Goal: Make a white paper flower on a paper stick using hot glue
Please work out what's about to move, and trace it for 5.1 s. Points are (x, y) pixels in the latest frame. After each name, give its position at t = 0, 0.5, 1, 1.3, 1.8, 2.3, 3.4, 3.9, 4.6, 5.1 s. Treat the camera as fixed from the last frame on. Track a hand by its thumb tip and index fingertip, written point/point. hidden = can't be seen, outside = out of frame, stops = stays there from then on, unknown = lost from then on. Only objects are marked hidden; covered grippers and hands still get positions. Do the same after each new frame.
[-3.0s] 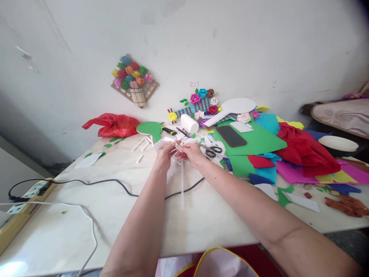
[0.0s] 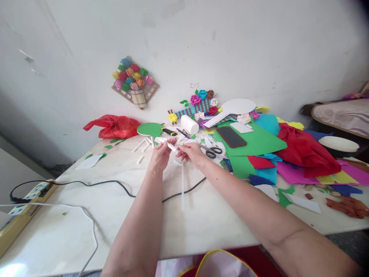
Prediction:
white hot glue gun: (181, 160) (181, 160) (181, 160) (182, 155) (192, 139) (189, 142) (189, 142) (189, 142) (189, 143) (188, 139)
right hand: (179, 145)/(178, 151) (182, 143)/(183, 150) (192, 157)/(190, 149) (190, 158)/(191, 151) (196, 145)/(197, 146) (189, 150)/(191, 149) (188, 151)/(189, 148) (189, 152)/(190, 149) (190, 153)/(194, 151) (189, 148)/(194, 150)

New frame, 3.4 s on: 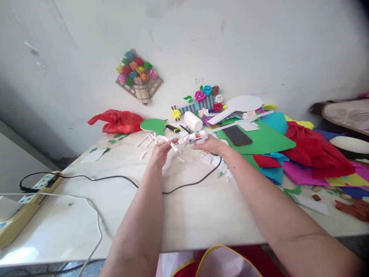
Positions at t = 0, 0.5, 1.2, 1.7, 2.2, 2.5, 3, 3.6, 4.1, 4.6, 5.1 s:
rolled white paper stick: (174, 146) (172, 145) (170, 144) (169, 143) (166, 139) (166, 139) (166, 140) (165, 141) (167, 142) stops
white hot glue gun: (195, 137) (195, 137) (196, 138) (196, 134) (190, 139) (187, 140) (186, 142) (188, 141) stops
left hand: (171, 142)/(174, 142) (169, 141)/(172, 141) (167, 141)/(169, 140) (165, 140)/(168, 139) (162, 138)/(163, 136) (162, 138)/(164, 136) (163, 138)/(164, 136) (162, 139)/(163, 137) (164, 139)/(166, 137) stops
right hand: (192, 148)/(193, 145) (192, 148)/(194, 145) (193, 149)/(197, 147) (193, 144)/(198, 147) (184, 147)/(188, 149) (182, 149)/(185, 149) (180, 150)/(184, 152) (182, 151)/(187, 153) (185, 148)/(189, 150) stops

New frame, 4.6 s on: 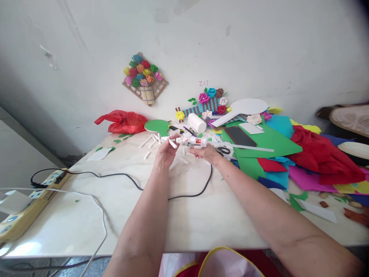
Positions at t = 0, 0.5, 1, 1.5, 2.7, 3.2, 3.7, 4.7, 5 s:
rolled white paper stick: (172, 143) (173, 143) (173, 143) (170, 143) (164, 141) (175, 145) (181, 145) (184, 144) (184, 144)
white hot glue gun: (195, 141) (196, 141) (195, 141) (194, 142) (192, 148) (191, 151) stops
left hand: (169, 140)/(171, 138) (169, 140)/(171, 138) (169, 140)/(171, 138) (167, 140)/(169, 138) (161, 138)/(164, 137) (172, 141)/(175, 141) (182, 144)/(181, 148) stops
right hand: (188, 151)/(193, 152) (189, 149)/(195, 153) (188, 151)/(194, 153) (188, 152)/(194, 155) (198, 153)/(196, 147) (198, 151)/(197, 145) (181, 150)/(184, 157) (190, 143)/(190, 148) (186, 147)/(187, 146)

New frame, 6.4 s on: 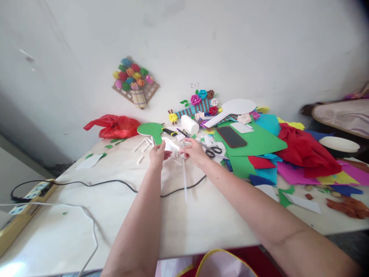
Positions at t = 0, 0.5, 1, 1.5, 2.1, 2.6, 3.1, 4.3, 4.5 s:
rolled white paper stick: (172, 145) (177, 142) (177, 146) (167, 143) (162, 144) (160, 143) (160, 143) (162, 141) (164, 141)
black-handled scissors: (212, 151) (212, 151) (212, 151) (208, 148) (205, 146) (202, 137) (209, 140) (176, 153) (177, 153)
left hand: (166, 142)/(165, 146) (170, 143)/(170, 143) (179, 148)/(182, 146) (172, 143)/(169, 144) (162, 144)/(160, 145) (161, 144)/(159, 143) (161, 144)/(160, 144) (162, 143)/(161, 142) (163, 143)/(163, 142)
right hand: (181, 149)/(183, 141) (184, 145)/(186, 139) (183, 146)/(185, 138) (195, 141)/(195, 135) (209, 151)/(208, 147) (203, 141)/(204, 141) (211, 141)/(214, 138) (173, 151)/(179, 156) (173, 152)/(179, 156)

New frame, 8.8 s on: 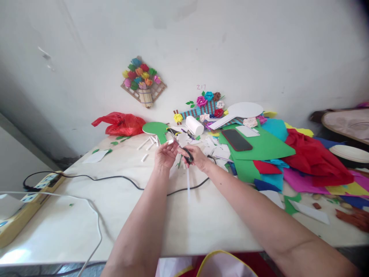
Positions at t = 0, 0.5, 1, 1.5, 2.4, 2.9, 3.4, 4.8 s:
rolled white paper stick: (170, 142) (167, 143) (175, 143) (179, 146) (178, 149) (178, 147) (174, 143) (172, 142)
black-handled scissors: (184, 151) (185, 146) (187, 143) (190, 143) (187, 142) (189, 141) (194, 139) hidden
left hand: (169, 145)/(169, 142) (166, 145)/(167, 141) (175, 144)/(172, 144) (180, 149)/(177, 147) (173, 148)/(179, 147) (181, 146)/(178, 150) (173, 142)/(170, 144) (171, 141)/(169, 144)
right hand: (179, 151)/(183, 156) (182, 148)/(184, 151) (181, 147)/(183, 142) (184, 145)/(187, 138) (183, 147)/(184, 140) (185, 147)/(186, 140) (187, 140)/(191, 135) (203, 153)/(201, 147)

